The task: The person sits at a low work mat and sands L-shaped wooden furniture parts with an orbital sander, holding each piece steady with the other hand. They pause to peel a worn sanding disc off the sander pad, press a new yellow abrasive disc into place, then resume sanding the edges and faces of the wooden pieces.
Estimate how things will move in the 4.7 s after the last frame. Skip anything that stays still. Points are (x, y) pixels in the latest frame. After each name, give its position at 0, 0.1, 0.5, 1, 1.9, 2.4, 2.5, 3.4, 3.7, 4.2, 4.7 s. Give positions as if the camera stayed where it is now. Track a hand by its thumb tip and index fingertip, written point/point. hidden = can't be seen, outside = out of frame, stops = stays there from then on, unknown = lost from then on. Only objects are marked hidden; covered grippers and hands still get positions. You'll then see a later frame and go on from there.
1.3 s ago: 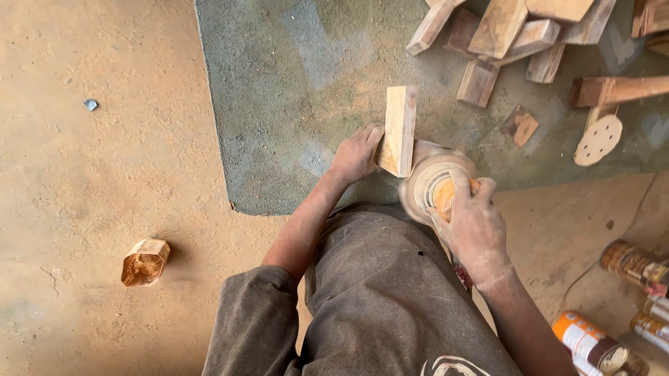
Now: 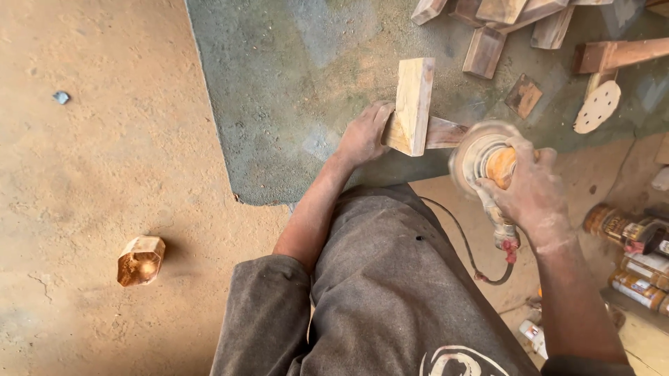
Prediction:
orbital sander with orange top: (491, 164) (494, 161) (482, 157) (499, 153) (479, 145) (450, 150) (466, 159) (449, 154) (444, 140) (485, 145) (450, 139)
L-shaped wooden furniture leg: (417, 117) (417, 116) (421, 115) (416, 114) (397, 114) (391, 117) (398, 117) (361, 103) (363, 99) (376, 124) (385, 100)
left hand: (389, 144)/(398, 102) (388, 144)/(398, 101) (395, 142)/(401, 99) (389, 143)/(397, 97) (384, 141)/(385, 98) (380, 141)/(381, 103) (381, 138)/(383, 103) (323, 133)/(316, 102) (366, 119)/(345, 84) (366, 166)/(371, 115) (389, 134)/(391, 96)
right hand: (478, 187)/(516, 143) (482, 183)/(520, 139) (471, 180)/(504, 133) (485, 180)/(520, 131) (473, 167)/(498, 122) (445, 172)/(467, 130) (457, 180)/(482, 142) (438, 173)/(467, 136) (436, 160)/(464, 119) (472, 162)/(513, 126) (443, 164)/(470, 113)

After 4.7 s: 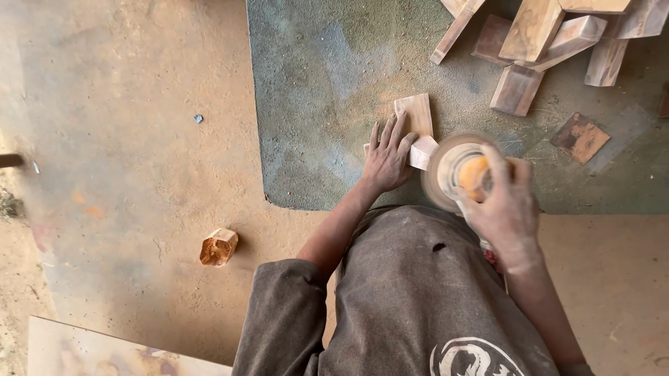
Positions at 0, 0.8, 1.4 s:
orbital sander with orange top: (466, 174) (451, 175) (513, 242)
right hand: (457, 199)/(489, 149) (441, 197)/(471, 154) (495, 244)/(543, 222)

